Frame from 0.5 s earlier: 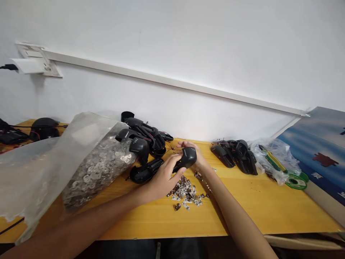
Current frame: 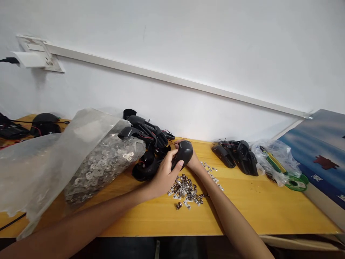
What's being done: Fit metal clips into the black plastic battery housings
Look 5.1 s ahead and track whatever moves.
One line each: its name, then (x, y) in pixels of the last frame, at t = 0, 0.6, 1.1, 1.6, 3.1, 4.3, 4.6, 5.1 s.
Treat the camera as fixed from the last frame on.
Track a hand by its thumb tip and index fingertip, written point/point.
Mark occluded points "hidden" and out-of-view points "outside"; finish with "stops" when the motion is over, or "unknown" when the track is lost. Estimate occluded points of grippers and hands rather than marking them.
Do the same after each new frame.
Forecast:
black plastic battery housing: (183, 154) (165, 144) (166, 143) (168, 145) (179, 147) (176, 145) stops
small metal clip: hidden hidden hidden (181, 144) (199, 139) (182, 158) (179, 163) (179, 161)
left hand: (180, 160)/(179, 151) (165, 142)/(161, 139) (164, 140)/(162, 138) (167, 140)/(165, 139) (175, 155)/(172, 141) (181, 162)/(177, 143) (181, 162)/(176, 143) (184, 161)/(180, 148)
right hand: (176, 148)/(175, 145) (180, 141)/(179, 140) (180, 144)/(177, 139) (177, 146)/(178, 138) (198, 140)/(197, 137) (182, 157)/(183, 156) (179, 159)/(180, 159) (179, 157)/(184, 156)

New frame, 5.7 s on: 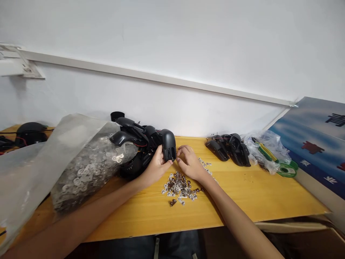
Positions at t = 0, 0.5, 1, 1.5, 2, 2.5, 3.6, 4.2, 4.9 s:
black plastic battery housing: (169, 145) (169, 145) (170, 145) (170, 144) (167, 147) (165, 155) (164, 152) (191, 151) (252, 137)
left hand: (174, 160)/(171, 147) (175, 162)/(172, 146) (175, 162)/(172, 148) (175, 162)/(172, 146) (173, 158)/(174, 151) (176, 163)/(179, 155) (176, 160)/(179, 162) (181, 176)/(183, 153) (182, 170)/(183, 170)
right hand: (178, 159)/(178, 157) (175, 160)/(174, 160) (175, 161)/(174, 160) (174, 160)/(175, 160) (183, 148)/(182, 149) (183, 150)/(179, 150) (182, 153)/(179, 155) (197, 142)/(187, 142) (250, 130)/(253, 132)

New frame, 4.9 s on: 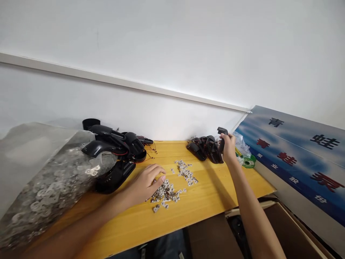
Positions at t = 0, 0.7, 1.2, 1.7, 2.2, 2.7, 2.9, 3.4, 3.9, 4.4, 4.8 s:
black plastic battery housing: (222, 140) (223, 155) (223, 155) (223, 155) (223, 155) (223, 155) (223, 155) (223, 155) (223, 155) (223, 155) (220, 150)
black plastic battery housing: (136, 147) (136, 147) (132, 148) (154, 141) (145, 158) (147, 161) (149, 160) (143, 155) (142, 151) (145, 154) (147, 154)
left hand: (164, 176)/(165, 176) (160, 170)/(160, 176) (159, 171)/(161, 172) (147, 160)/(151, 155) (150, 162)/(149, 154) (146, 159)/(155, 161) (147, 157)/(152, 157) (153, 163)/(147, 159) (151, 156)/(142, 155) stops
right hand: (220, 134)/(223, 135) (200, 137)/(205, 134) (139, 144)/(144, 149) (161, 149)/(166, 156) (151, 176)/(155, 171) (166, 167)/(167, 168) (163, 171)/(162, 171) (153, 187)/(148, 188) (160, 171)/(157, 171) (221, 164)/(228, 160) (212, 167)/(216, 156)

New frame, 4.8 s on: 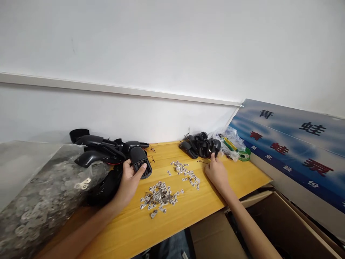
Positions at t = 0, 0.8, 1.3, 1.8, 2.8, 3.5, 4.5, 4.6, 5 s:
black plastic battery housing: (140, 160) (135, 155) (133, 154) (136, 155) (141, 156) (140, 158) stops
small metal clip: hidden (152, 163) (143, 168) hidden hidden hidden hidden hidden hidden
left hand: (146, 163)/(136, 159) (146, 166)/(134, 155) (145, 166)/(140, 158) (149, 169)/(142, 159) (151, 172)/(145, 160) (148, 166)/(146, 163) stops
right hand: (209, 164)/(212, 153) (152, 160)/(153, 161) (144, 165)/(147, 166) (146, 164)/(152, 160) (153, 169)/(155, 170) (158, 162)/(160, 166) (156, 166)/(152, 166) (156, 166)/(153, 168) (156, 165)/(155, 166)

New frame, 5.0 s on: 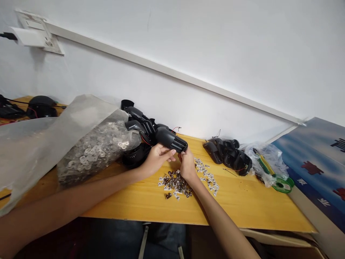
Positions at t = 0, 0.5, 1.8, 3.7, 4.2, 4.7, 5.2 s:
black plastic battery housing: (171, 140) (183, 143) (244, 151) stops
small metal clip: hidden hidden hidden hidden hidden (172, 170) (181, 152)
left hand: (177, 151)/(173, 148) (176, 158)/(174, 160) (176, 160)/(176, 167) unknown
right hand: (182, 152)/(180, 153) (175, 150)/(182, 143) (182, 132)/(185, 124) (176, 171)/(176, 168) (176, 173)/(172, 173) (176, 167)/(173, 172) (185, 151)/(182, 154)

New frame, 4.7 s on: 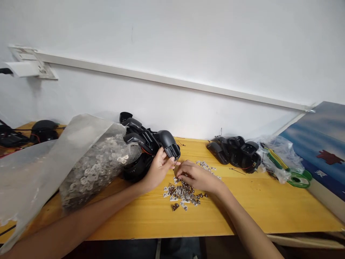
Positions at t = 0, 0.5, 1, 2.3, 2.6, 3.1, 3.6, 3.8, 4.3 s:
black plastic battery housing: (169, 145) (171, 144) (173, 145) (175, 146) (174, 146) (175, 148) stops
small metal clip: (176, 179) (183, 159) (178, 163) (180, 166) (180, 165) hidden hidden hidden hidden
left hand: (177, 157)/(173, 149) (177, 159)/(175, 148) (178, 164)/(176, 149) (182, 168)/(177, 153) (182, 168)/(178, 153) (183, 167)/(177, 152) (183, 167)/(178, 154) stops
right hand: (180, 176)/(177, 181) (186, 158)/(184, 160) (180, 159)/(178, 162) (180, 161)/(182, 161) (180, 161)/(182, 162) (186, 165)/(184, 159) (183, 167)/(182, 166) stops

